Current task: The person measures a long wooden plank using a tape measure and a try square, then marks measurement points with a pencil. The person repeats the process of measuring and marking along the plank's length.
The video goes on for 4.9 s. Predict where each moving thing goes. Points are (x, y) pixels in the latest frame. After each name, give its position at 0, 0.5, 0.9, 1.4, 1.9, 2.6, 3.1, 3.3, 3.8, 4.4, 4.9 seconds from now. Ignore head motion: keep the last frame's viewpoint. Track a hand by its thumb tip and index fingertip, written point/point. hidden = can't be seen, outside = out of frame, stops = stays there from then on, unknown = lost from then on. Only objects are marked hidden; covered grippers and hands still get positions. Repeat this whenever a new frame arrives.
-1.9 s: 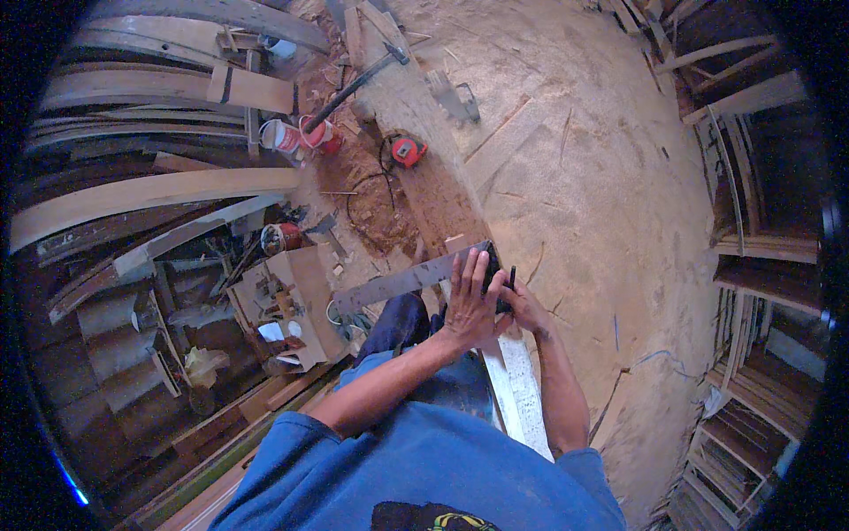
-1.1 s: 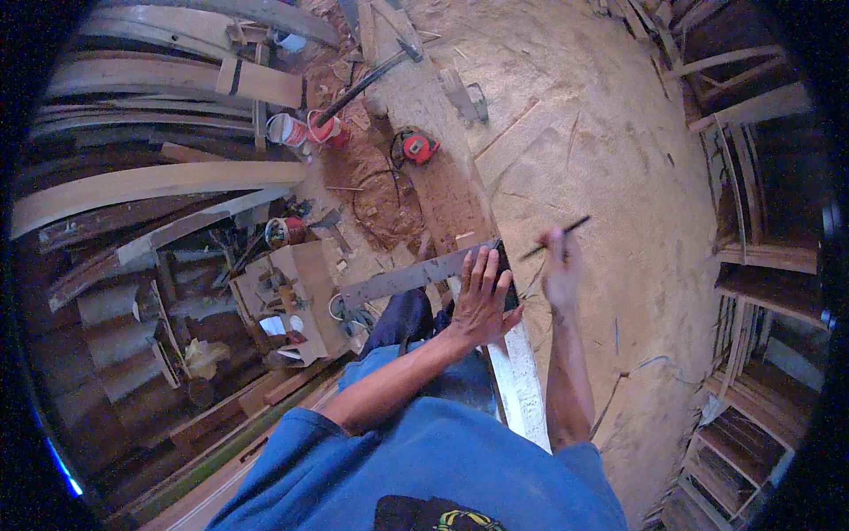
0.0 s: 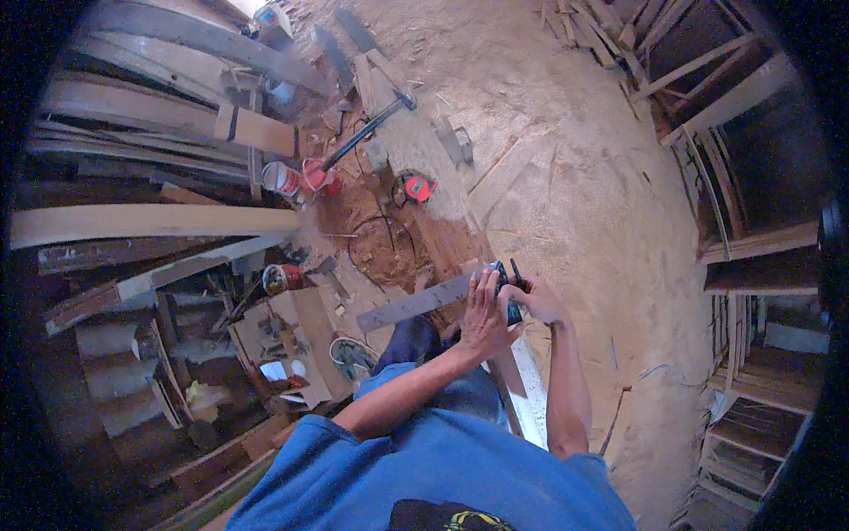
metal try square with dark handle: (431, 297) (489, 203) (450, 211) (462, 220) (466, 219) (474, 208) stops
black pencil: (516, 272) hidden hidden hidden hidden (423, 395) (438, 372) (444, 333) (503, 437) (546, 480) (546, 476)
red tape measure with yellow blade: (418, 187) (418, 187) (418, 187) (418, 187) (418, 187) (423, 186) (420, 176) (405, 257) (458, 365) (465, 286) (471, 284)
left hand: (519, 323)/(508, 284) outside (79, 246)/(104, 210) (144, 194)/(176, 207) (203, 253)/(250, 289) (423, 187)/(423, 178) (415, 180)/(430, 168) (407, 257)/(422, 256) (454, 373)/(457, 362) (463, 293)/(459, 279) (470, 291)/(465, 278)
right hand: (507, 285)/(502, 285) (474, 258)/(492, 246) (406, 249)/(425, 243) (416, 257)/(430, 248) (399, 246)/(416, 244) (419, 382)/(423, 384) (433, 351)/(429, 359) (431, 318)/(450, 315) (477, 443)/(496, 426) (538, 482)/(536, 484) (539, 476)/(538, 482)

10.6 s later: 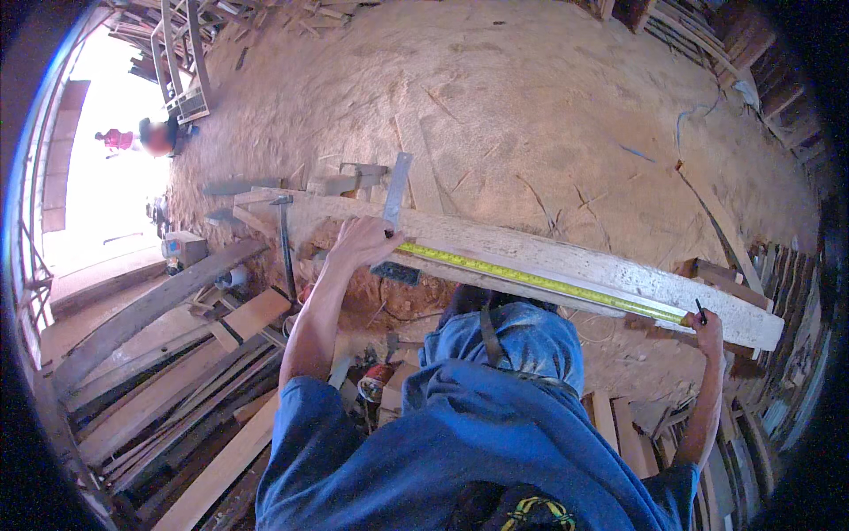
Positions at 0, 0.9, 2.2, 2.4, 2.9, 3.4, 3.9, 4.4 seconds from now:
left hand: (402, 237)/(386, 240) (400, 240)/(383, 239) (402, 240)/(386, 240) (404, 242)/(386, 244) (405, 243)/(383, 244) (410, 246)/(381, 247) stops

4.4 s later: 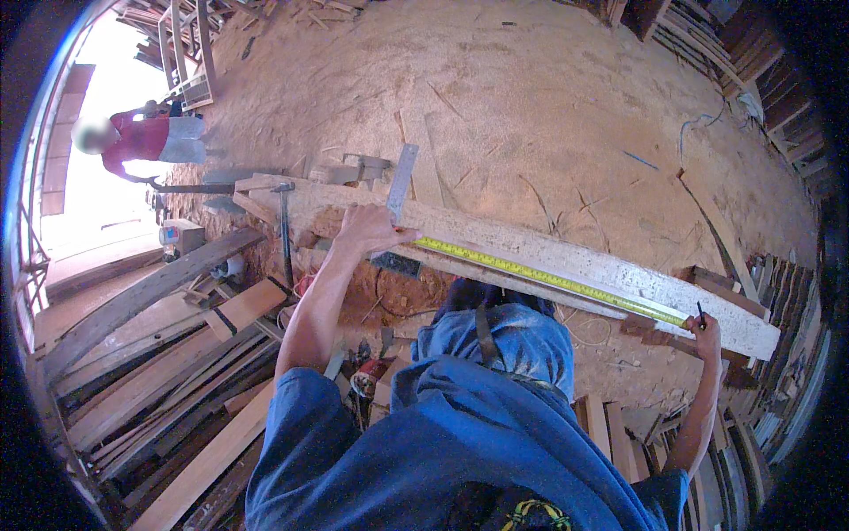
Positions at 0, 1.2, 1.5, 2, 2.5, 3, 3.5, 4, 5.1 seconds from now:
black pencil: (700, 315) (701, 314) (701, 315) (701, 315) (700, 314) (700, 313) (700, 314) (699, 313) (538, 287)
red tape measure with yellow blade: (387, 231) (387, 230) (389, 230) (392, 230) (393, 232) (399, 233) (403, 234) (409, 234) (380, 285)
left hand: (419, 241)/(382, 236) (423, 242)/(385, 222) (425, 243)/(387, 222) (429, 245)/(387, 223) (431, 247)/(389, 223) (436, 250)/(394, 229) (442, 249)/(397, 232) (454, 248)/(405, 235) (399, 286)/(388, 281)
right hand: (688, 322)/(695, 327) (689, 321)/(694, 326) (689, 320)/(695, 327) (690, 320)/(695, 328) (689, 321)/(693, 326) (688, 321)/(693, 326) (687, 322)/(693, 327) (688, 320)/(692, 327) (518, 283)/(539, 274)

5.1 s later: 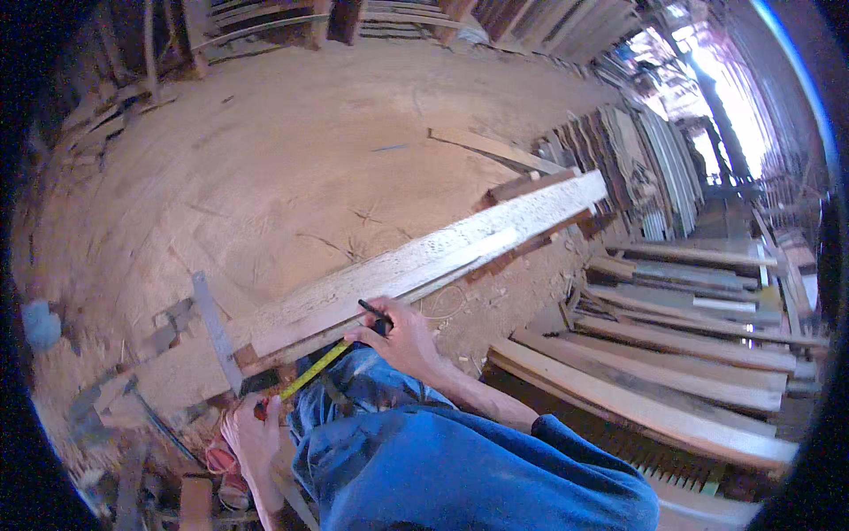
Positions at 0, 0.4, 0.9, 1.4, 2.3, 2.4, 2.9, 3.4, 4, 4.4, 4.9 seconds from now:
black pencil: (374, 313) (536, 274) (527, 255) (526, 254) (538, 240) (540, 239) (536, 235) (430, 306) (477, 294) (504, 287) (533, 279)
red tape measure with yellow blade: (261, 410) (236, 391) (240, 364) (239, 363) (253, 350) (254, 350) (253, 351) (213, 384) (196, 378) hidden hidden
left hand: (275, 399)/(264, 402) (252, 390)/(234, 390) (250, 373)/(238, 374) (249, 373)/(240, 371) (270, 348)/(255, 360) (270, 348)/(254, 359) (271, 346)/(255, 354) (223, 368)/(218, 383) (186, 366)/(171, 363) (370, 294)/(358, 273) (539, 364)/(533, 355)
right hand: (356, 324)/(366, 304) (518, 262)/(514, 266) (508, 252)/(507, 254) (509, 249)/(507, 257) (521, 244)/(521, 246) (522, 243)/(521, 246) (518, 240)/(519, 242) (401, 321)/(403, 321) outside (543, 350)/(521, 336) (540, 279)/(517, 278)

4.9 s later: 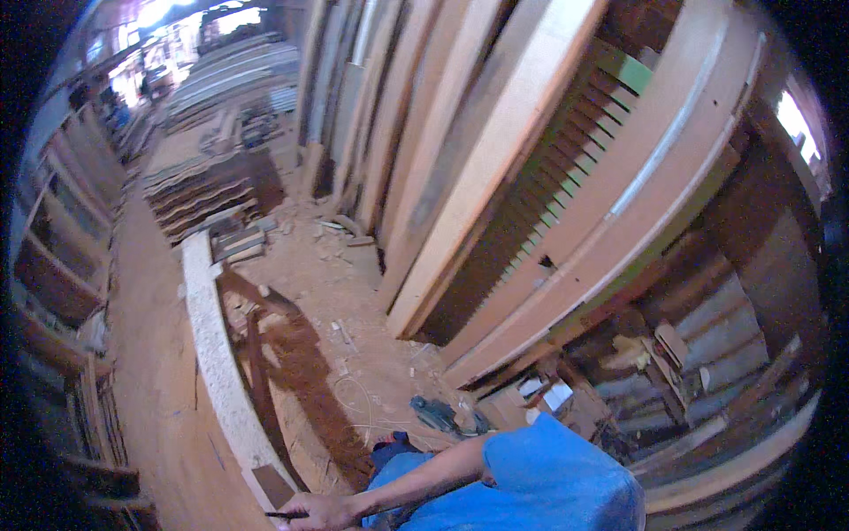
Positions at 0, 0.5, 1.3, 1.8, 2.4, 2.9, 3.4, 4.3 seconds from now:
black pencil: (284, 515) (303, 518) (333, 522) (349, 488) (331, 497) (350, 394) hidden hidden
pale smooth wooden plank: (275, 483) (275, 483) outside outside outside (314, 517) (319, 520) (325, 517)
left hand: outside/(362, 527) (389, 499)/(378, 481) outside outside outside outside (325, 520)/outside outside
right hand: (281, 527)/(289, 526) (310, 502)/(330, 506) (309, 507)/(320, 523) (324, 472)/(327, 490) (310, 488)/(315, 501) (339, 379)/(346, 396) (361, 355)/(369, 367) (362, 388)/(378, 390)

